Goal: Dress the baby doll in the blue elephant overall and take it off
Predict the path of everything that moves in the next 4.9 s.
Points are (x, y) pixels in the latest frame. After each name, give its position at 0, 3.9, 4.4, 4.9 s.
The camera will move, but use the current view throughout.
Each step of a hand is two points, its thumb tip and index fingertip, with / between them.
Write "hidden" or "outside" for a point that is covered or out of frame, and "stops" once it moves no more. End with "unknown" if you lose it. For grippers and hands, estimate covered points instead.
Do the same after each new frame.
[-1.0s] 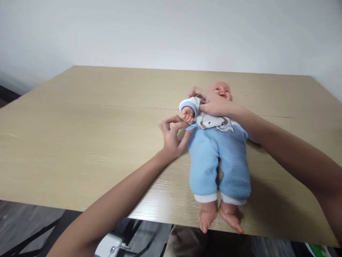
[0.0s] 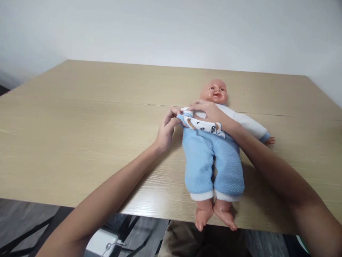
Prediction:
left hand: (184, 118)/(180, 120) (197, 107)/(194, 110) (196, 115)/(196, 111) (213, 106)/(214, 99)
right hand: (191, 116)/(184, 114) (209, 107)/(210, 100) (213, 114)/(217, 110) (256, 144)/(259, 129)

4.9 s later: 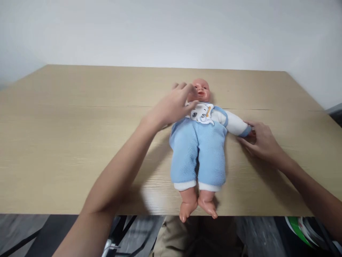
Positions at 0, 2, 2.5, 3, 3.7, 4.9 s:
left hand: (195, 104)/(196, 98) (215, 105)/(211, 105) (209, 100)/(210, 97) (207, 105)/(210, 103) (212, 106)/(209, 104) (173, 118)/(172, 124)

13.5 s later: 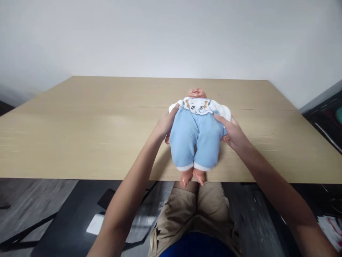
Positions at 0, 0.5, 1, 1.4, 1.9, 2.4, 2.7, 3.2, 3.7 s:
baby doll in white clothes: (197, 121) (193, 175) (188, 248) (189, 253) (196, 255) (188, 250) (183, 252) (188, 249) hidden
blue elephant overall: (196, 133) (205, 177) (217, 233) (219, 232) (214, 236) (209, 239) (214, 249) (217, 244) (218, 243)

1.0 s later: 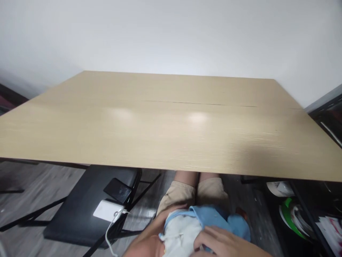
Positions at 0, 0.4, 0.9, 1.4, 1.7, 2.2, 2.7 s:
baby doll in white clothes: (188, 233) (188, 237) (196, 238) (188, 233) (183, 237) (188, 235) hidden
blue elephant overall: (216, 221) (218, 222) (214, 224) (209, 226) (213, 237) (216, 234) (216, 233)
left hand: (186, 216)/(189, 207) outside/(189, 222) (182, 252)/(189, 231) (172, 233)/(177, 240) (172, 217)/(163, 226) (170, 239)/(171, 229) unknown

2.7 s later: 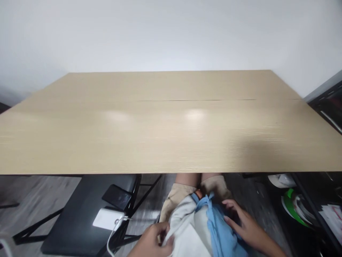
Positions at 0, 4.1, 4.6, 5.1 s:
baby doll in white clothes: hidden (201, 189) (195, 140) (193, 125)
right hand: (226, 216)/(224, 206) (230, 170)/(221, 149) (211, 117)/(206, 123) (214, 114)/(212, 111)

